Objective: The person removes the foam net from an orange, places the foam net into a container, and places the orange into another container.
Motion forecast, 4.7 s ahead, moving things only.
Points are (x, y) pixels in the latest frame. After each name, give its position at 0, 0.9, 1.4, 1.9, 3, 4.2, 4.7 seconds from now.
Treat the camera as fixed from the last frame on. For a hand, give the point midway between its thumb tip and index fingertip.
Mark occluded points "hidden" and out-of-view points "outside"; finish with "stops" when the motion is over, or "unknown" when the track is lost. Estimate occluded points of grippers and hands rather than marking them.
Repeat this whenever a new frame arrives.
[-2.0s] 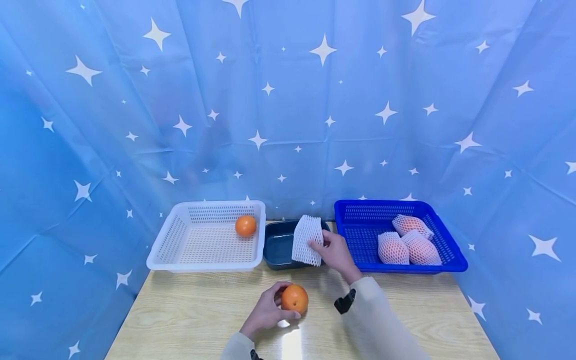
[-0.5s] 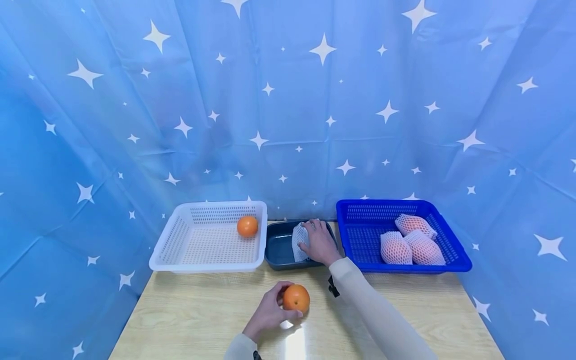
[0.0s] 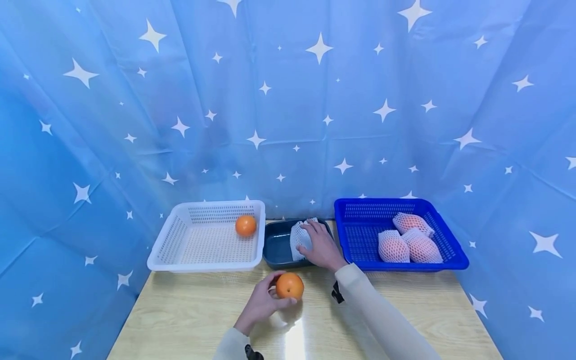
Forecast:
orange: (290, 287) (247, 236) (225, 215) (222, 215) (225, 226) stops
left hand: (298, 285) (255, 234) (232, 213) (229, 213) (232, 222) (230, 208) (241, 200)
right hand: (306, 236) (284, 253) (265, 262) (258, 265) stops

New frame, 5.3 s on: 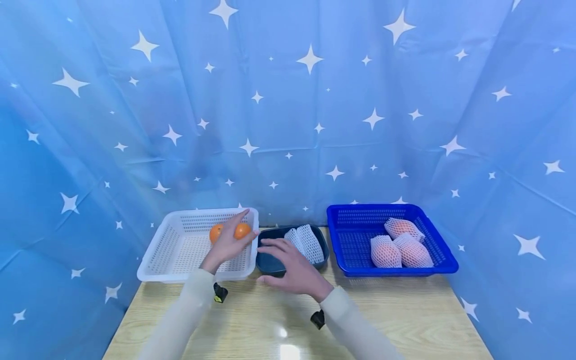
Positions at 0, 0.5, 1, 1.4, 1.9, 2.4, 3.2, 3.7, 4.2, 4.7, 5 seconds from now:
orange: (386, 255) (386, 255) (386, 255) (386, 255) (386, 255) (383, 252) (379, 252) (377, 249) (374, 244) (367, 241) (359, 243)
white foam net: (385, 253) (385, 253) (385, 253) (385, 253) (385, 253) (380, 250) (374, 251) (374, 248) (372, 244) (365, 240) (357, 242)
left hand: (260, 221) (298, 244) (327, 257) (344, 265) (356, 268) (360, 272) (360, 271) (361, 272) (361, 272) (360, 269) (342, 255)
right hand: (265, 265) (310, 243) (348, 231) (367, 229) (383, 237) (387, 255) (383, 251) (382, 247) (380, 239) (374, 235) (366, 237)

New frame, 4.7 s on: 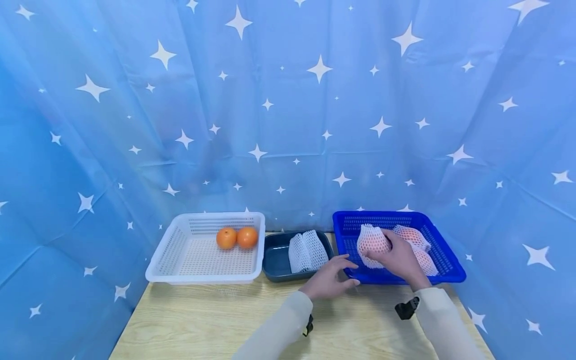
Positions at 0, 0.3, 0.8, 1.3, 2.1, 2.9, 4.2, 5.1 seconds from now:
orange: (373, 246) (365, 247) (334, 269) (310, 292) (305, 303) (302, 307) (298, 304) (298, 306)
white foam net: (372, 245) (364, 246) (333, 267) (309, 290) (305, 301) (302, 303) stops
left hand: (366, 275) (348, 260) (321, 265) (313, 288) (311, 298) (307, 298) (301, 289) (306, 300)
right hand: (380, 240) (372, 242) (337, 266) (316, 292) (309, 301) stops

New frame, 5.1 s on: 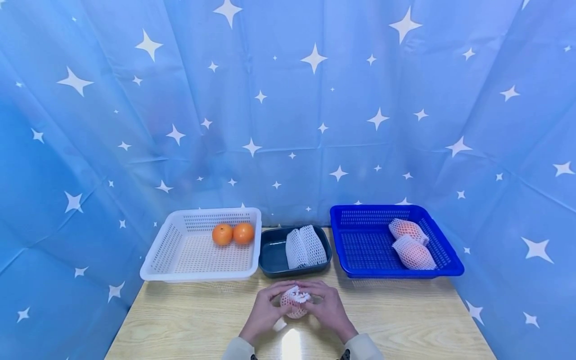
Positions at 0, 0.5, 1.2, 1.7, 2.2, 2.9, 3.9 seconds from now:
white foam net: (295, 301) (296, 301) (294, 299) (293, 301) (295, 300) (296, 296) (297, 248)
right hand: (305, 296) (307, 294) (307, 290) (302, 293) (307, 290) (307, 289) (308, 239)

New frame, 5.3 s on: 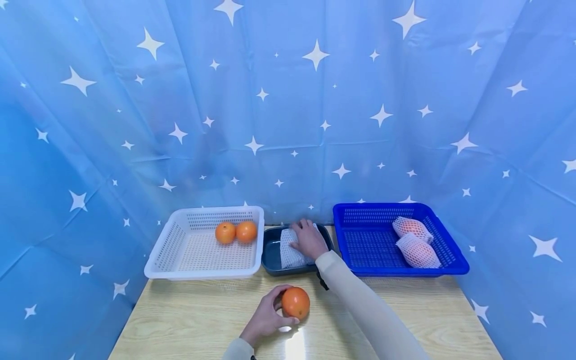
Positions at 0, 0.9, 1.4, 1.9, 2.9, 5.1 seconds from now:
orange: (295, 303) (290, 296) (275, 277) (242, 252) (203, 216) hidden
left hand: (303, 304) (298, 295) (281, 275) (248, 250) (205, 214) unknown
right hand: (297, 235) (301, 234) (302, 238) (284, 255) (257, 271) (258, 272)

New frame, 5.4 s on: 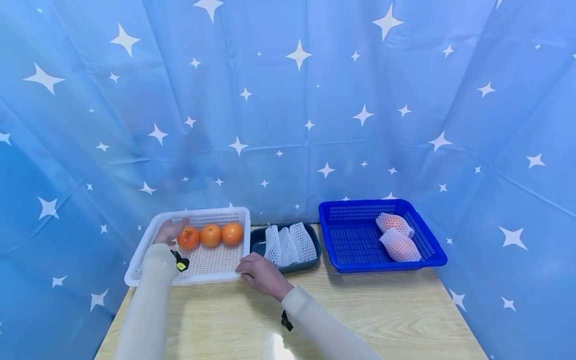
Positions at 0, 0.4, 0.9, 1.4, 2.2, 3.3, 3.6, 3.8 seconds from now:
left hand: (186, 218) (199, 207) (231, 206) (272, 218) (344, 256) (354, 268) stops
right hand: (245, 274) (247, 275) (251, 263) (291, 238) (352, 217) (398, 235) stops

